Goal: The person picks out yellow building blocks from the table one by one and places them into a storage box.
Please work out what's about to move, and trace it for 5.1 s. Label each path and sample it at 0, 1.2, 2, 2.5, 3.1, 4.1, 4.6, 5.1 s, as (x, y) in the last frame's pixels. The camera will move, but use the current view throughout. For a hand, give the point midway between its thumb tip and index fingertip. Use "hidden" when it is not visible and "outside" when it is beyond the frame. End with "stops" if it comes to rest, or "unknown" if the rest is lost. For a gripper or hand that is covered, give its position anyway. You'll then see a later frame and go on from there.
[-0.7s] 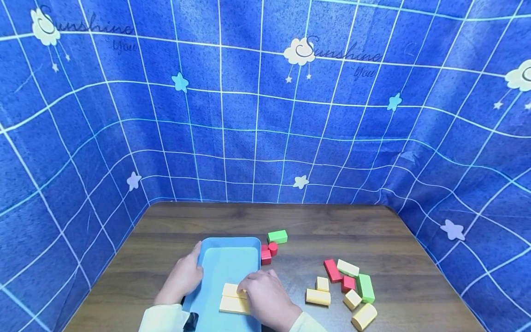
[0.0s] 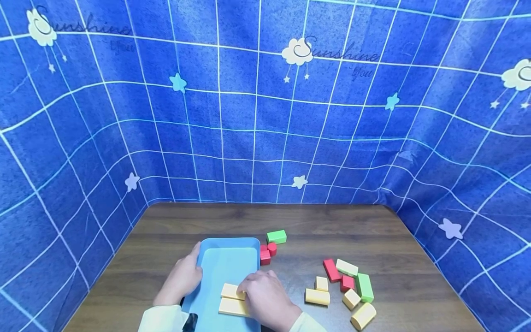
right hand: (238, 294) (244, 296) (256, 299) (268, 294) (277, 295) (287, 296) (292, 297) (286, 301)

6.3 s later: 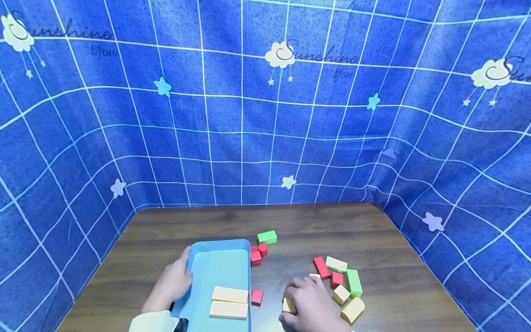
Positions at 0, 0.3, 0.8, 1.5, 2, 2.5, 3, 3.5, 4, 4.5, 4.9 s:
small yellow cube: (289, 305) (289, 305) (285, 304) (275, 300) (266, 297) (256, 298) (255, 297) (253, 290) (245, 294) (241, 295) (240, 291)
right hand: (277, 311) (277, 310) (274, 308) (266, 304) (258, 301) (252, 302) (250, 301) (246, 295) (238, 299) (235, 296) (233, 292)

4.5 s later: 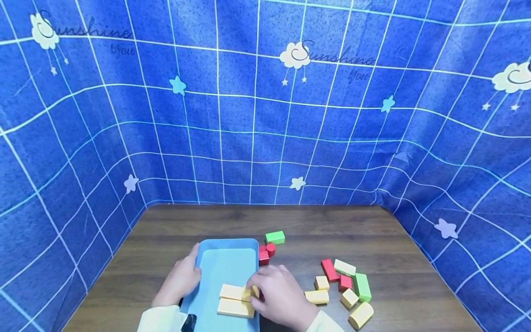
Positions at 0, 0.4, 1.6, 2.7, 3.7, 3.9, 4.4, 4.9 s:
small yellow cube: (250, 293) (249, 289) (251, 276) stops
yellow cylinder block: (317, 297) (317, 297) (317, 297) (317, 297) (317, 297) (317, 297) (333, 297) hidden
right hand: (244, 294) (242, 290) (245, 287) (253, 302) (273, 308) (278, 308) (285, 308) (293, 307)

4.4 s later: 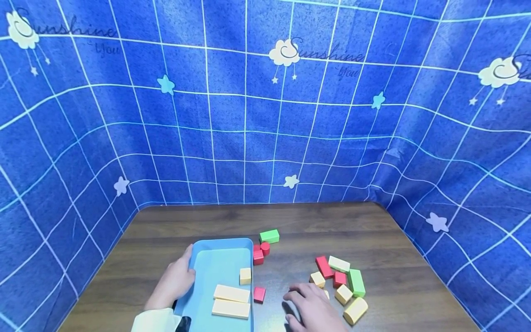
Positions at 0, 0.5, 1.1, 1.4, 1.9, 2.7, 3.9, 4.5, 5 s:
yellow cylinder block: (325, 295) hidden hidden hidden (322, 308) (319, 309) (299, 301) (292, 300) (278, 294)
right hand: (279, 307) (288, 305) (299, 303) (304, 303) (309, 305) (307, 305) (290, 307) (282, 301) (280, 301)

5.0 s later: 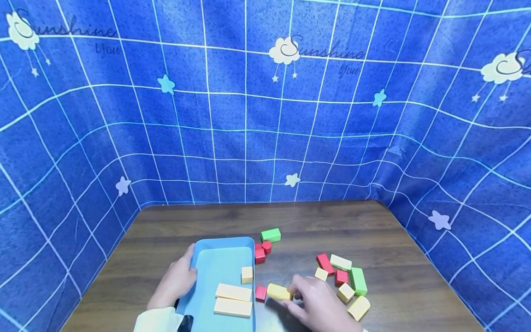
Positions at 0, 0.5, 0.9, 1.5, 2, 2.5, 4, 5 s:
yellow cylinder block: (280, 293) (272, 293) (266, 296) (261, 296) (248, 310) (239, 321) stops
right hand: (281, 300) (276, 301) (271, 303) (265, 303) (252, 316) (241, 326) (238, 327) (243, 326)

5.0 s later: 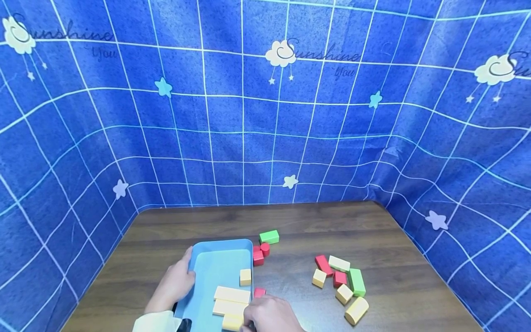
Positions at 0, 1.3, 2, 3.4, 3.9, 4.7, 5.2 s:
yellow cylinder block: (234, 322) outside stops
small yellow cube: (319, 278) (319, 278) (319, 278) hidden hidden (307, 281) (297, 286)
right hand: (241, 329) (246, 324) (268, 307) (290, 289) (293, 290) (294, 294) (287, 286)

